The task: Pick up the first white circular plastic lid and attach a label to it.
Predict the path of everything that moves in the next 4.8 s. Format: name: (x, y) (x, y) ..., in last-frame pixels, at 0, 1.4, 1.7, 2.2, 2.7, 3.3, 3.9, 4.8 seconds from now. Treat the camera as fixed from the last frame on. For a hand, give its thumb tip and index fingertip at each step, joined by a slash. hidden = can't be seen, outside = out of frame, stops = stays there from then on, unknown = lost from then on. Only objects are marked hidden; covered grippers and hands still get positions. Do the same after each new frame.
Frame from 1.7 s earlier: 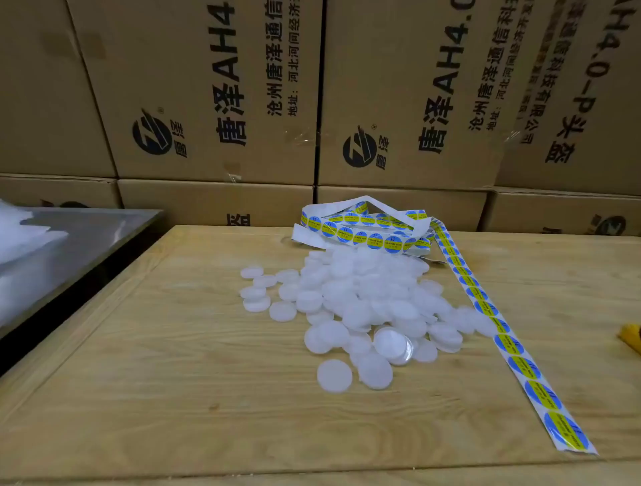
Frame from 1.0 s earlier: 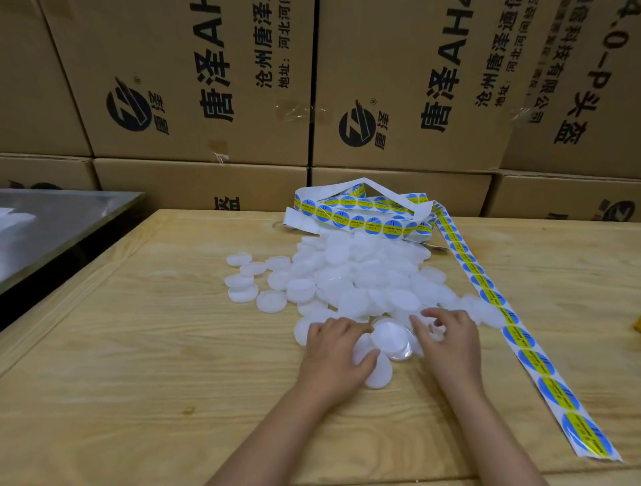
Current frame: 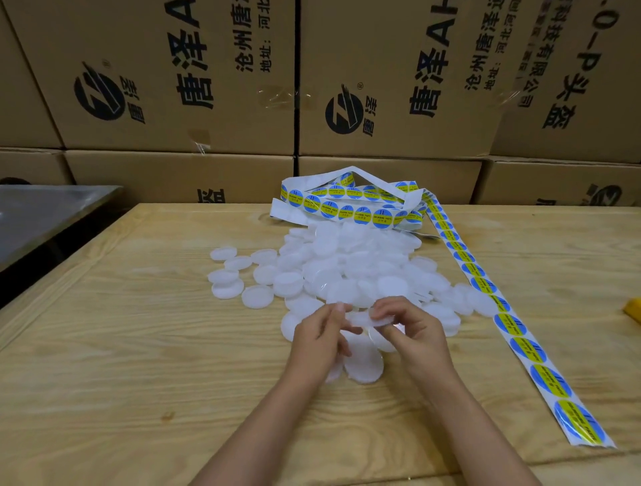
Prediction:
white round plastic lid: (368, 320) (341, 319) (340, 320) (338, 319) hidden hidden hidden (304, 290)
long strip of blue and yellow labels: (458, 251) (444, 255) (452, 255) (444, 248) (430, 246) (430, 249) (428, 248) (423, 251)
round blue and yellow label: (579, 422) (500, 415) (505, 381) (502, 346) (368, 317) (345, 331) (335, 338) (321, 279)
round blue and yellow label: (550, 381) hidden hidden hidden hidden (348, 294) (345, 303) (341, 318)
left hand: (338, 303)/(354, 308) (333, 319)/(331, 307) (332, 319)/(331, 307) (327, 319)/(324, 298) (351, 310)/(367, 325) (342, 299)/(361, 321) (336, 307)/(345, 322) (298, 290)/(298, 278)
right hand: (373, 324)/(371, 319) (473, 388)/(465, 349) (500, 356)/(502, 342) (503, 319)/(507, 299) (378, 284)/(386, 284) (351, 322)/(352, 308) (349, 337)/(355, 336) (333, 276)/(334, 258)

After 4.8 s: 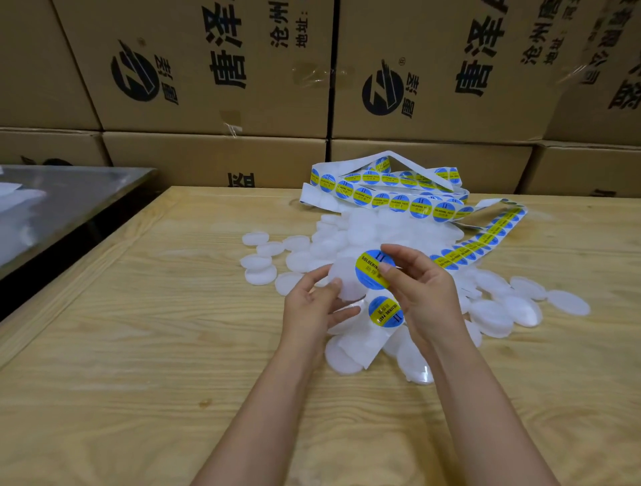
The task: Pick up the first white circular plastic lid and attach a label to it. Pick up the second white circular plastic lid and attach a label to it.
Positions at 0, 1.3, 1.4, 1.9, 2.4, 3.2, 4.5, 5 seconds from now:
white round plastic lid: (348, 280) (370, 295) (370, 294) (373, 295) (365, 288) (361, 293) hidden (179, 284)
round blue and yellow label: (376, 270) (371, 295) (371, 294) (373, 295) (365, 288) (361, 293) hidden (179, 283)
left hand: (337, 280)/(337, 267) (358, 292)/(373, 289) (359, 292)/(375, 290) (357, 294)/(375, 292) (349, 287)/(365, 283) (340, 290)/(359, 286) (180, 267)/(166, 255) (392, 315)/(396, 287)
right hand: (377, 266)/(379, 247) (375, 284)/(369, 268) (375, 283)/(369, 269) (374, 284)/(363, 273) (353, 286)/(365, 263) (367, 289)/(363, 266) (423, 279)/(424, 267) (418, 286)/(424, 265)

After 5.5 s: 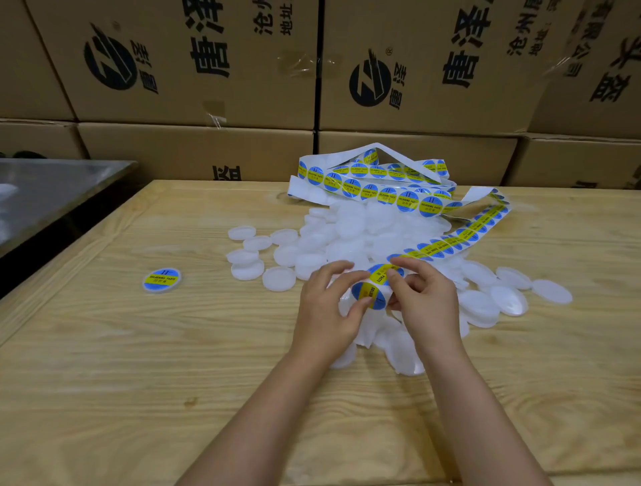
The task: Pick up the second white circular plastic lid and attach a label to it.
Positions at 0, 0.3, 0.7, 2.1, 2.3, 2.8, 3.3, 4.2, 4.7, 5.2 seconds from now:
white round plastic lid: hidden hidden hidden (329, 300) (328, 286) (347, 283) (346, 279) (353, 285) stops
round blue and yellow label: (370, 295) (380, 302) (381, 310) (360, 260) (361, 262) (383, 235) (378, 235) (353, 283) stops
left hand: (369, 294)/(369, 274) (372, 300)/(368, 279) (375, 305)/(367, 297) (340, 301)/(332, 284) (335, 300)/(331, 268) (335, 294)/(335, 262) (332, 281)/(341, 272) (335, 285)/(341, 281) (337, 285)/(342, 280) (342, 284)/(342, 283)
right hand: (390, 269)/(388, 260) (390, 270)/(383, 264) (389, 272)/(384, 269) (373, 268)/(374, 266) (378, 265)/(379, 265) (363, 280)/(391, 243) (363, 275)/(390, 245) (372, 272)/(366, 280) (370, 273)/(366, 278) (365, 279)/(363, 280)

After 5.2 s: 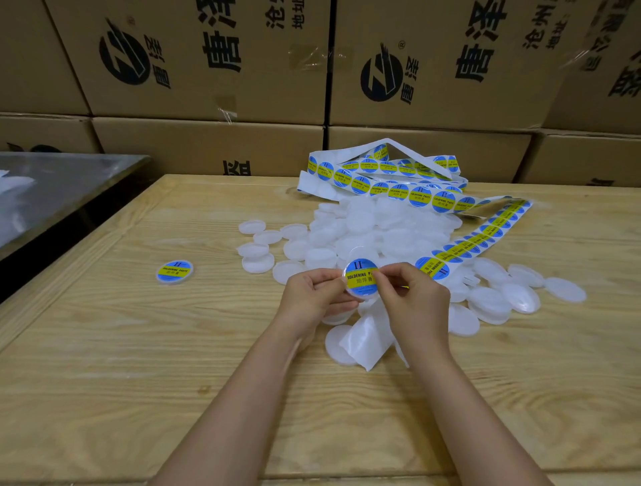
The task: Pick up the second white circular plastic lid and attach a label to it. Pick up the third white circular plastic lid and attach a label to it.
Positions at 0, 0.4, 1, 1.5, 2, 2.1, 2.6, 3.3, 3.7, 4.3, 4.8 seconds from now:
white round plastic lid: (362, 279) (363, 277) (372, 283) (358, 278) (360, 285) (354, 286) (262, 288) (151, 290) stops
long strip of blue and yellow labels: (487, 231) (487, 231) (487, 231) (487, 231) (487, 231) (487, 231) (487, 231) (491, 233) (498, 232) (498, 236) (504, 237)
round blue and yellow label: (362, 278) (363, 276) (372, 283) (358, 278) (360, 285) (354, 286) (262, 287) (151, 289) stops
round blue and yellow label: hidden hidden hidden hidden hidden hidden (413, 286) (412, 277) (397, 281) (357, 265) (374, 261)
left hand: (352, 277)/(353, 277) (356, 279)/(355, 276) (352, 283)/(355, 277) (337, 275)/(347, 270) (350, 276)/(360, 266) (342, 274)/(352, 267) (150, 263)/(157, 253) (383, 290)/(384, 254) (375, 280)/(390, 264) (342, 260)/(343, 261) (333, 277)/(331, 250)
right hand: (376, 273)/(374, 274) (377, 272)/(379, 273) (361, 268)/(384, 273) (365, 273)/(371, 269) (376, 268)/(373, 276) (375, 267)/(371, 274) (402, 272)/(428, 252) (402, 276)/(417, 253) (381, 280)/(389, 267) (398, 257)/(400, 289) (378, 266)/(384, 271)

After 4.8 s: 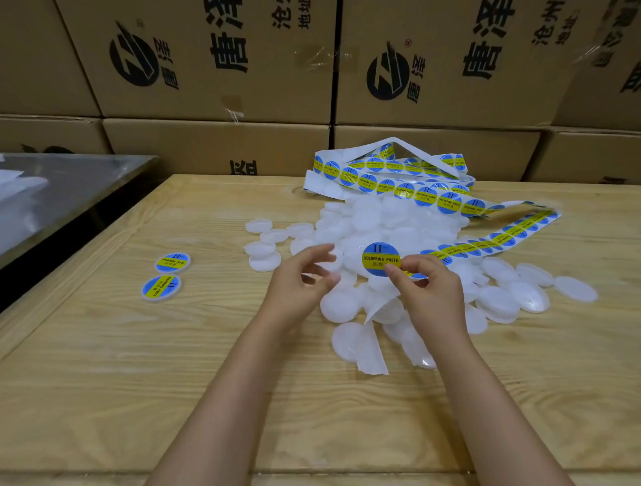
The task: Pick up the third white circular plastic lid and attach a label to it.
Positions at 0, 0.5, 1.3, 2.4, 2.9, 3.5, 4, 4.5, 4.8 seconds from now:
white round plastic lid: (340, 306) (330, 288) (357, 275) (362, 281) (362, 280) (359, 278) (368, 276) (377, 287) (374, 287)
round blue and yellow label: (381, 260) (383, 239) (399, 231) (363, 280) (363, 279) (359, 277) (368, 276) (377, 287) (374, 287)
left hand: (340, 276)/(338, 248) (344, 301)/(335, 266) (339, 269)/(360, 267) (350, 272)/(369, 272) (351, 275)/(366, 270) (349, 273)/(364, 267) (352, 270)/(372, 265) (364, 273)/(384, 272) (357, 272)/(380, 272)
right hand: (384, 264)/(390, 269) (381, 265)/(386, 249) (371, 273)/(399, 239) (375, 264)/(366, 281) (374, 267)/(369, 281) (383, 274)/(400, 290) (349, 274)/(366, 253) (389, 258)/(391, 274) (363, 267)/(384, 274)

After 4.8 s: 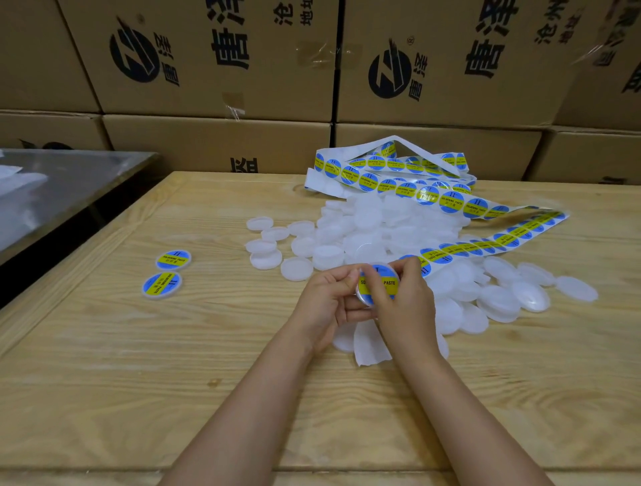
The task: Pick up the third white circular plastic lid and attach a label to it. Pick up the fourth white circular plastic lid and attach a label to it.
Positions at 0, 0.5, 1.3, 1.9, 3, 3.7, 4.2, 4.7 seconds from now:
white round plastic lid: (377, 286) (362, 281) (210, 268) (196, 296) stops
round blue and yellow label: (377, 286) (362, 281) (214, 266) (196, 295) stops
round blue and yellow label: (417, 266) (417, 266) (407, 259) (404, 265) (392, 275) (376, 263) (364, 254) (372, 257)
left hand: (359, 270)/(382, 270) (345, 268)/(366, 267) (193, 258)/(199, 249) (259, 253)/(262, 233) (376, 276)/(377, 253) (362, 268)/(381, 272) (346, 254)/(352, 247) (326, 275)/(309, 262)
right hand: (365, 265)/(386, 272) (364, 270)/(364, 260) (401, 265)/(421, 247) (388, 282)/(428, 250) (382, 277)/(385, 275) (407, 251)/(401, 248) (379, 257)/(381, 249) (385, 259)/(387, 260)

